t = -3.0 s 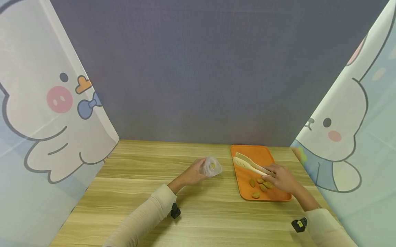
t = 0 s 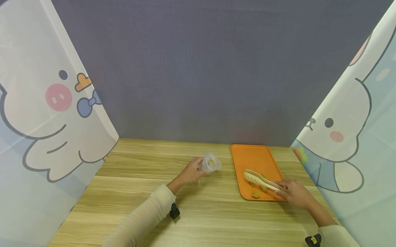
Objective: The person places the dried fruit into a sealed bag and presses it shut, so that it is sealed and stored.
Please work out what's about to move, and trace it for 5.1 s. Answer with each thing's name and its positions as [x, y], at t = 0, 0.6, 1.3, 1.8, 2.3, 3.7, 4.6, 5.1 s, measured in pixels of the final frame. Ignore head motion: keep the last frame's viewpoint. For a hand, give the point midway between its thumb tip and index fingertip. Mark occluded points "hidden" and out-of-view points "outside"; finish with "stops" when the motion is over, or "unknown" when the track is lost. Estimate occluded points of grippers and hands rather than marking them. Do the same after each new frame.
cream plastic tongs: [264, 182] [262, 179] [256, 170] [246, 163] [239, 160] [236, 158] [255, 161] [264, 169]
yellow-brown dried fruit piece: [252, 183] [250, 178] [244, 170] [235, 163] [227, 162] [214, 163] stops
right hand: [277, 192] [276, 188] [269, 179] [260, 173] [252, 170] [248, 167] [268, 172] [277, 180]

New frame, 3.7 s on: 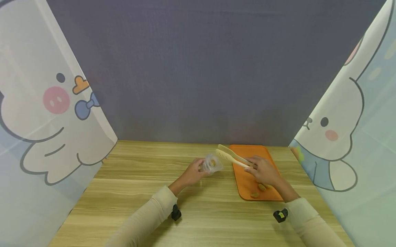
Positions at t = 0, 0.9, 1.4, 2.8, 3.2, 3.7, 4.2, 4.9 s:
cream plastic tongs: [235, 158] [253, 161] [262, 169] [274, 180] [275, 180] [275, 180] [274, 178] [269, 174]
yellow-brown dried fruit piece: hidden [263, 178] [263, 178] [263, 178] [263, 178] [263, 177] [262, 174] [256, 169]
right hand: [246, 167] [266, 172] [275, 179] [288, 192] [289, 193] [289, 192] [288, 190] [282, 186]

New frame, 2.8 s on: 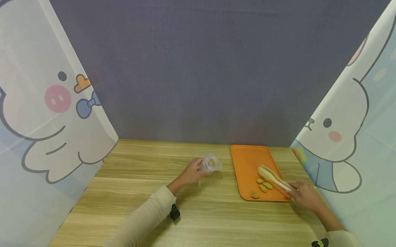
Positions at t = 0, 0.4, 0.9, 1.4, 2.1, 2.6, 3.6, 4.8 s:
cream plastic tongs: [276, 180] [277, 181] [277, 181] [276, 178] [270, 175] [263, 171] [246, 162] [233, 161]
yellow-brown dried fruit piece: [264, 178] [264, 178] [265, 178] [263, 174] [258, 170] [250, 166] [234, 159] [219, 161]
right hand: [290, 193] [291, 194] [291, 193] [290, 191] [283, 187] [275, 183] [258, 172] [244, 170]

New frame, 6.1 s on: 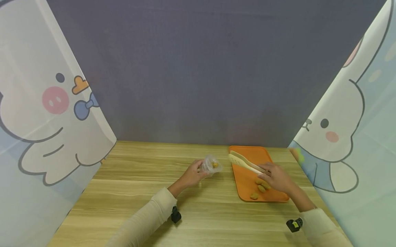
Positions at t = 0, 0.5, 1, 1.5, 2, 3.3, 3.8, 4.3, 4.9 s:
cream plastic tongs: [247, 163] [257, 170] [265, 175] [268, 179] [269, 182] [266, 179] [260, 173] [250, 166] [241, 160]
yellow-brown dried fruit piece: [259, 182] [259, 182] [259, 182] [259, 182] [259, 182] [254, 176] [248, 170] [240, 163] [230, 157]
right hand: [260, 174] [269, 180] [278, 185] [282, 191] [283, 193] [280, 190] [273, 184] [264, 176] [254, 170]

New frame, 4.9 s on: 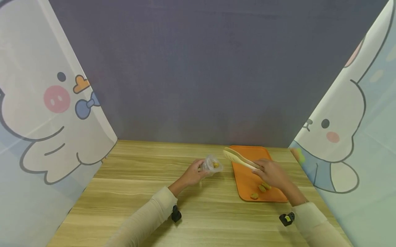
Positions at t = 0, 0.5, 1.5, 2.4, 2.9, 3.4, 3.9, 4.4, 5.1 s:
cream plastic tongs: [241, 160] [236, 159] [227, 159] [237, 159] [246, 162] [257, 169] [265, 176] [270, 180] [273, 184]
yellow-brown dried fruit piece: [230, 156] [224, 155] [215, 160] hidden hidden hidden hidden hidden hidden
right hand: [254, 170] [249, 168] [239, 168] [248, 169] [258, 173] [269, 179] [277, 186] [283, 192] [287, 196]

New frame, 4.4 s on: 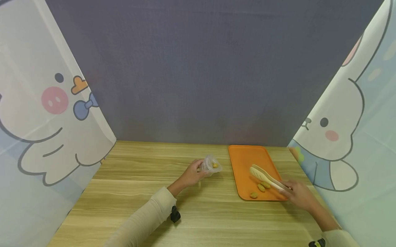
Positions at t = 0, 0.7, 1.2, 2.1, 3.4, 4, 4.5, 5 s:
cream plastic tongs: [269, 179] [272, 183] [272, 185] [271, 180] [248, 165] [238, 161] [230, 159] [226, 158]
yellow-brown dried fruit piece: [265, 185] [265, 185] [265, 185] [263, 180] [241, 165] [231, 161] [224, 158] [219, 158]
right hand: [282, 191] [286, 195] [286, 196] [285, 192] [261, 176] [250, 171] [242, 168] [237, 167]

